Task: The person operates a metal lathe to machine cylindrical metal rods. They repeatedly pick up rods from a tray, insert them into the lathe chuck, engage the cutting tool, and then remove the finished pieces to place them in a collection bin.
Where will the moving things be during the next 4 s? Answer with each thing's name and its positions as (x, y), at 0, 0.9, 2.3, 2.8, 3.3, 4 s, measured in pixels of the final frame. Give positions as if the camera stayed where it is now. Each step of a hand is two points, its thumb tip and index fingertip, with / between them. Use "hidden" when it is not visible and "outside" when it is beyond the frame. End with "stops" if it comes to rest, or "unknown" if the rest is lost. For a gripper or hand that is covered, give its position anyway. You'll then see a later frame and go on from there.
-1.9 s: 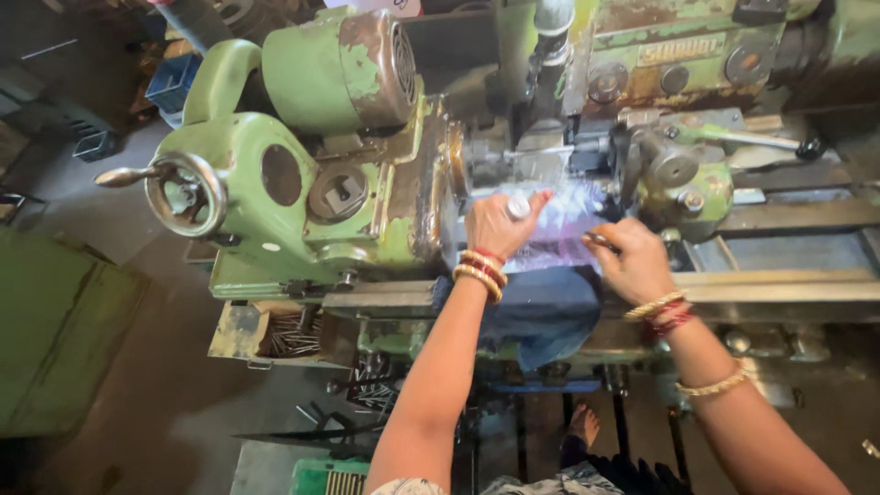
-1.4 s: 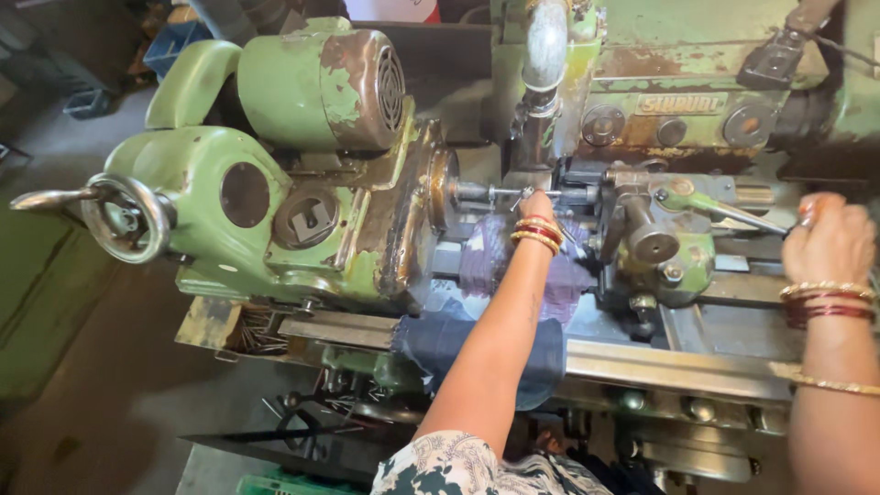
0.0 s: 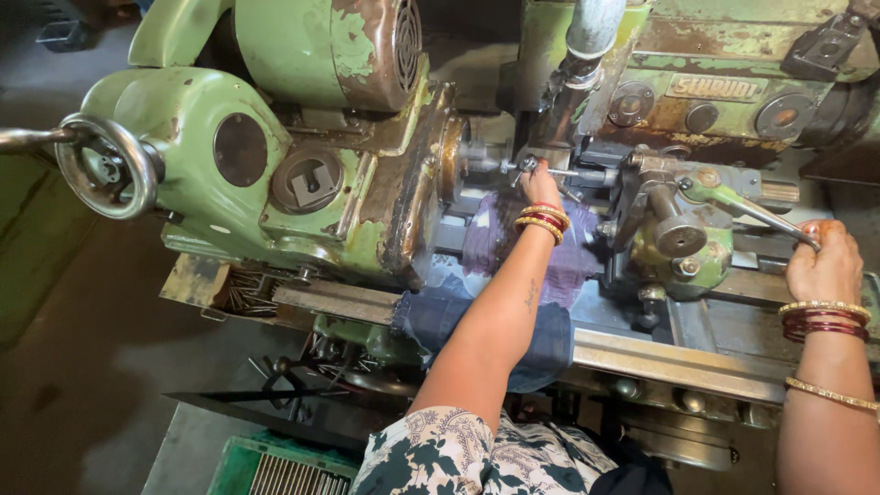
tailstock lever with black knob: (760, 213) (758, 210) (738, 196) (736, 207) (768, 204) (768, 204)
steel rod: (553, 172) (553, 172) (545, 178) (547, 180) (519, 198) (424, 260)
steel rod: (562, 191) (555, 178) (536, 164) stops
metal drive dog clamp: (528, 164) (524, 158) (499, 159) stops
metal drive dog clamp: (505, 165) (505, 165) hidden hidden hidden (421, 223)
left hand: (540, 157)/(541, 159) (535, 152)/(540, 159) (512, 153)/(525, 163) (510, 150)/(522, 158) (548, 188)/(538, 191) (439, 244)/(418, 222)
right hand: (815, 235)/(808, 242) (803, 224)/(790, 227) (792, 228)/(794, 227) (786, 246)/(792, 229) (780, 333)/(796, 327) (666, 422)/(695, 401)

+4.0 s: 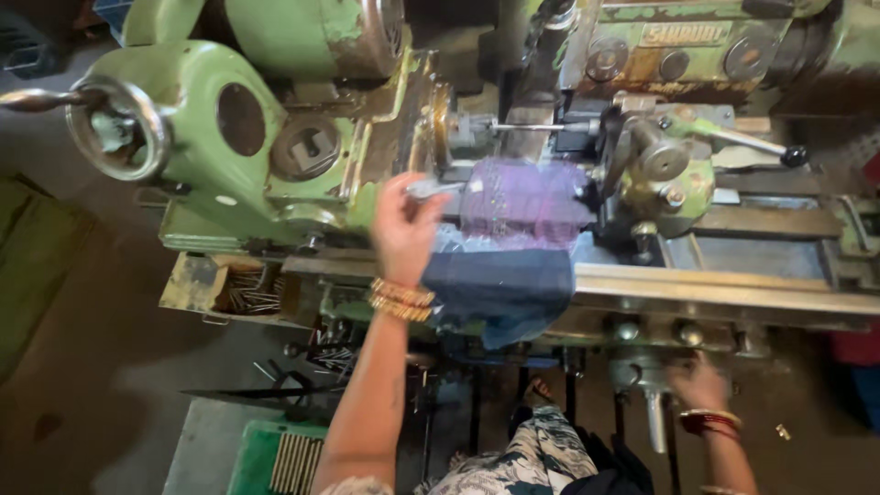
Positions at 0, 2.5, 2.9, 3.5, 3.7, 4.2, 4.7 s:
steel rod: hidden hidden outside (431, 445) (427, 441) (450, 420) (478, 350)
metal drive dog clamp: (421, 188) hidden hidden (425, 397) (418, 403) (452, 418) (472, 370)
small metal key: hidden hidden hidden hidden (456, 393) (505, 364) (560, 331)
left hand: (443, 198)/(421, 179) outside outside/(262, 491) (438, 395)/(439, 369) (433, 393)/(431, 378) (467, 414)/(447, 418) (499, 337)/(468, 341)

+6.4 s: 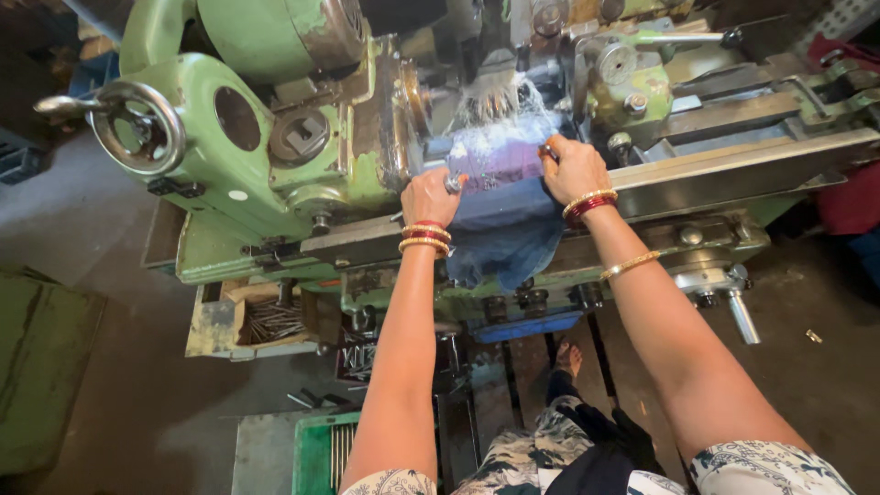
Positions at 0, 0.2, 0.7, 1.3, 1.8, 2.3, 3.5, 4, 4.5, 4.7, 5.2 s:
tailstock lever with black knob: (685, 39) (685, 39) (685, 39) (685, 39) (666, 46) (663, 53) (659, 58) (656, 54) (657, 53) (640, 56) (669, 37)
steel rod: hidden hidden hidden (497, 88) (497, 88) (497, 88) (497, 88) (496, 99) (496, 109) (492, 106) (496, 125)
steel rod: (429, 197) (419, 197) (401, 181) (462, 46) (493, 65) (512, 77) (495, 74) (485, 97) (483, 83) (485, 79) (489, 75)
metal drive dog clamp: (452, 183) (448, 180) (429, 170) (460, 45) (481, 74) (480, 67) (475, 67) (458, 92) (454, 91) (454, 91) (460, 83)
left hand: (465, 177)/(445, 182) (465, 176)/(445, 181) (461, 182)/(443, 189) (484, 68)/(486, 92) (485, 97)/(485, 109) (490, 91)/(486, 93) (486, 87)/(490, 92) (472, 103)/(475, 115) (462, 104)/(470, 109) (461, 102)/(469, 105) (490, 106)/(490, 109)
right hand: (544, 154)/(548, 148) (544, 155)/(547, 149) (536, 161)/(538, 157) (652, 62)/(642, 46) (708, 48)/(709, 47) (707, 61)/(714, 57) (701, 59)/(706, 64) (697, 57)/(705, 64) (702, 58)/(704, 64) (690, 78)/(696, 76) (748, 138)/(750, 122)

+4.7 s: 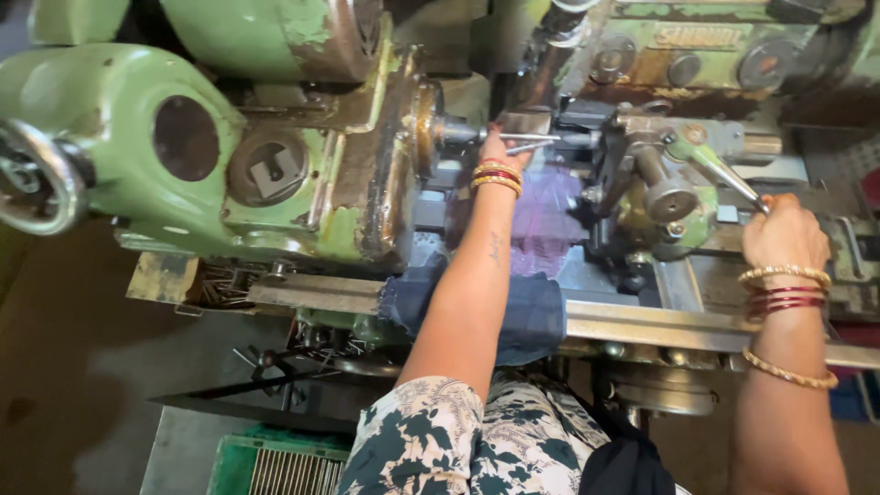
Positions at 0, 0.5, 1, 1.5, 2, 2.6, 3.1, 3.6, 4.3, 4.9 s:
tailstock lever with black knob: (720, 170) (787, 178) stops
steel rod: (527, 147) (524, 171) (503, 193) (371, 388) hidden hidden hidden hidden hidden hidden
metal drive dog clamp: hidden hidden (529, 179) (376, 373) (395, 451) hidden hidden hidden hidden (480, 374)
left hand: (494, 121)/(503, 126) (525, 138)/(525, 139) (529, 193)/(497, 167) (388, 361)/(375, 346) (410, 416)/(400, 397) (401, 427)/(414, 416) (346, 441)/(334, 433) outside outside (227, 481)/(223, 468)
right hand: (766, 208)/(774, 205) (801, 298)/(811, 277) (748, 379)/(756, 367) (488, 374)/(484, 378) (422, 409)/(418, 421) (516, 366)/(521, 370) (586, 364)/(586, 373) unknown

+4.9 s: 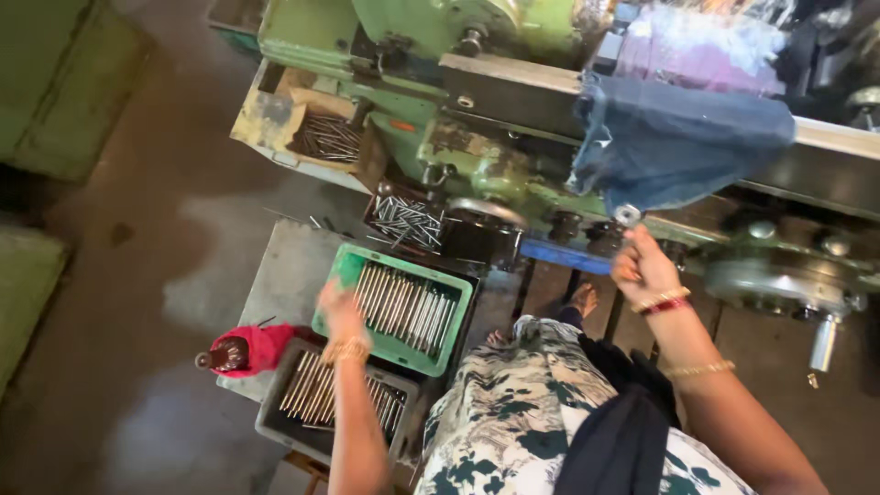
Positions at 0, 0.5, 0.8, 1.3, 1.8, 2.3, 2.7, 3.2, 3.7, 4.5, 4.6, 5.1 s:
steel rod: (458, 331) (547, 266) (555, 227) (573, 252) (630, 179) (705, 99) (680, 103) (684, 100) (722, 61) (728, 43) (729, 41) (731, 34)
metal drive dog clamp: (627, 216) (578, 217) (563, 220) (571, 252) (668, 207) (705, 100) (680, 104) (684, 101) (722, 61) (700, 14) outside (698, 2)
small metal key: hidden hidden hidden hidden (675, 204) (826, 89) (793, 109) (806, 102) (787, 104) hidden hidden hidden
left hand: (357, 294)/(353, 283) (575, 223)/(579, 202) (564, 219)/(560, 207) (582, 243)/(564, 243) (700, 220)/(665, 199) (728, 94)/(685, 102) (691, 103)/(669, 99) (694, 98)/(673, 98) (747, 57)/(700, 68) (720, 0)/(708, 23) outside/(704, 16) outside/(715, 14)
right hand: (640, 229)/(639, 240) (598, 225)/(589, 236) (587, 214)/(579, 228) (578, 246)/(576, 277) (685, 183)/(678, 218) (818, 91)/(821, 92) (780, 104)/(793, 103) (789, 97)/(801, 98) (779, 98)/(792, 98) outside outside outside

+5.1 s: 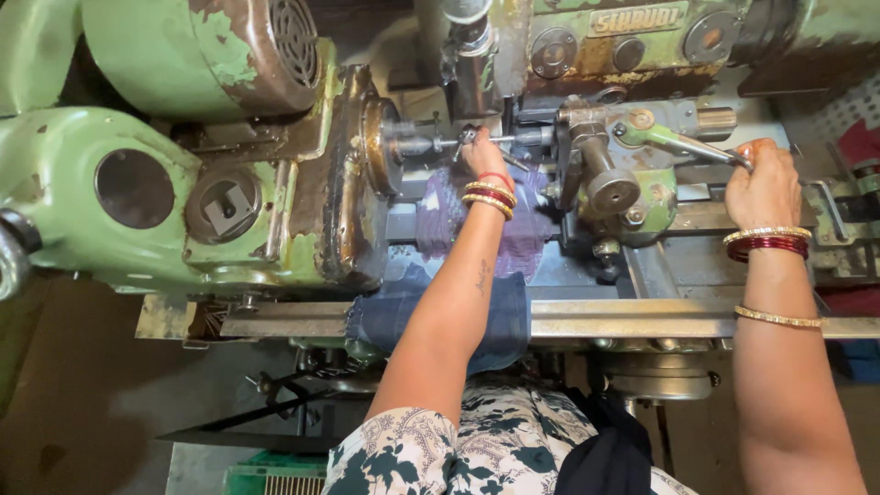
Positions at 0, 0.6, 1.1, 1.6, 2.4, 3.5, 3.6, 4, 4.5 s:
tailstock lever with black knob: (694, 147) (689, 138) (691, 144) (693, 138) (686, 138) (732, 140) (732, 140) hidden hidden
steel rod: (495, 139) (495, 139) (495, 139) (488, 169) (482, 153) (216, 383) (245, 409) (354, 457) (316, 459)
steel rod: (506, 157) (503, 151) (503, 155) (486, 153) (479, 132) (468, 163) (468, 163) hidden hidden
metal drive dog clamp: (469, 136) (466, 128) (469, 131) (446, 143) (437, 137) (431, 162) (431, 162) hidden hidden
metal drive dog clamp: (439, 144) (439, 144) (439, 144) hidden hidden (251, 324) (277, 356) (386, 407) (411, 433)
small metal key: hidden hidden hidden hidden hidden (571, 370) (511, 384) (405, 395) hidden
left hand: (482, 127)/(492, 136) (480, 119)/(486, 123) (476, 120)/(484, 126) (457, 126)/(464, 138) (447, 121)/(457, 128) (266, 332)/(258, 323) (285, 361)/(277, 357) (390, 419)/(374, 401) (390, 440)/(390, 422)
right hand: (744, 160)/(747, 153) (750, 163)/(747, 157) (741, 155)/(738, 157) (747, 149)/(750, 152) (742, 164)/(735, 153) (567, 374)/(572, 364) (511, 387)/(510, 381) (412, 388)/(413, 398) (409, 427)/(406, 440)

